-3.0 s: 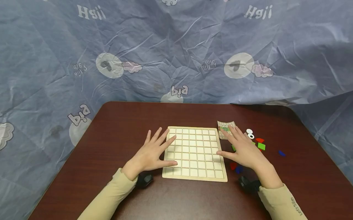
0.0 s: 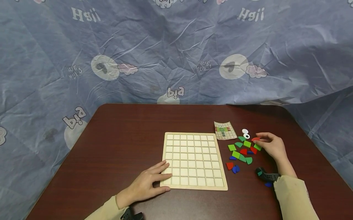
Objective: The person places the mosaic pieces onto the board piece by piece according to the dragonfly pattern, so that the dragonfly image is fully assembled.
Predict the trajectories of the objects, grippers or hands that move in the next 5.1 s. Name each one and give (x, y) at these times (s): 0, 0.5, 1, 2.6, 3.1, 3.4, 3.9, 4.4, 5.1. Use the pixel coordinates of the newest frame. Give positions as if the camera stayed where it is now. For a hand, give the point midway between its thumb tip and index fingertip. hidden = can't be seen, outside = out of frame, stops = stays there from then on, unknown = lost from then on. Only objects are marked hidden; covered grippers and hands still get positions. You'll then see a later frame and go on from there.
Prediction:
red quarter-circle piece: (256, 139) (256, 137) (244, 127) (170, 139) (170, 147) stops
right hand: (260, 138) (261, 136) (252, 124) (176, 137) (175, 145) (174, 147) (175, 147) (174, 148) (199, 130)

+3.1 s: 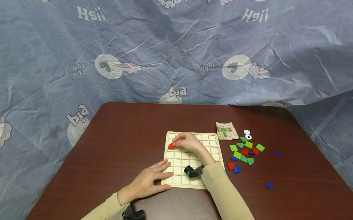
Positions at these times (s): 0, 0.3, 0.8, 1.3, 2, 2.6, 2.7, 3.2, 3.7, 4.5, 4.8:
right hand: (176, 144) (176, 146) (176, 147) (176, 147) (201, 130) (242, 124) (246, 125) (256, 130) (255, 134) stops

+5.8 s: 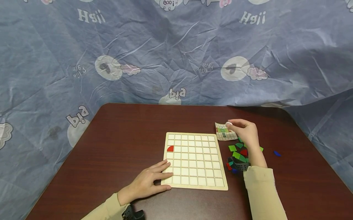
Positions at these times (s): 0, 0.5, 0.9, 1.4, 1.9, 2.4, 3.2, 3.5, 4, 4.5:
white round eye piece: (229, 125) (207, 125) (193, 131) (186, 141) stops
right hand: (232, 122) (211, 125) (197, 130) (190, 139) (190, 141) (189, 142) (189, 142) (195, 135) (224, 121) (247, 121)

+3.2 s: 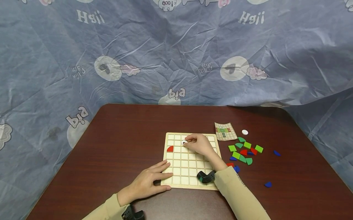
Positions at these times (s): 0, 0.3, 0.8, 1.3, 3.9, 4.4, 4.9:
white round eye piece: (245, 132) (245, 132) (245, 132) (245, 132) (234, 126) (218, 127) (206, 131)
right hand: (188, 142) (195, 135) (224, 121) (247, 121) (237, 124) (221, 127) (211, 131)

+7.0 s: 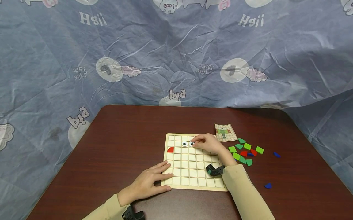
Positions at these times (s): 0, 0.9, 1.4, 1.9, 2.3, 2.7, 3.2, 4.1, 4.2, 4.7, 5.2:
light green square piece: (248, 146) (248, 146) (248, 146) (248, 146) (248, 146) (248, 146) (248, 146) (247, 145) (247, 144) (248, 141) (238, 130)
right hand: (196, 144) (199, 140) (213, 131) (236, 125) (248, 129) (256, 134) (257, 140) (251, 143) (251, 143) (251, 140) (241, 130)

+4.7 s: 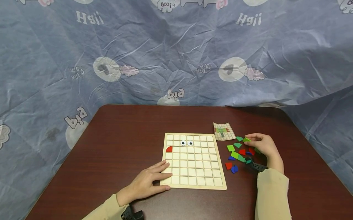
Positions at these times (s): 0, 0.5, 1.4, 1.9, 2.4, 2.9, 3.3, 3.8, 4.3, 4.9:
light green square piece: (247, 140) (236, 129) (208, 128) (191, 133) (179, 142) (176, 148) stops
right hand: (249, 139) (239, 129) (214, 126) (197, 131) (183, 142) (180, 146) (180, 146) (180, 147) (181, 147) (197, 135)

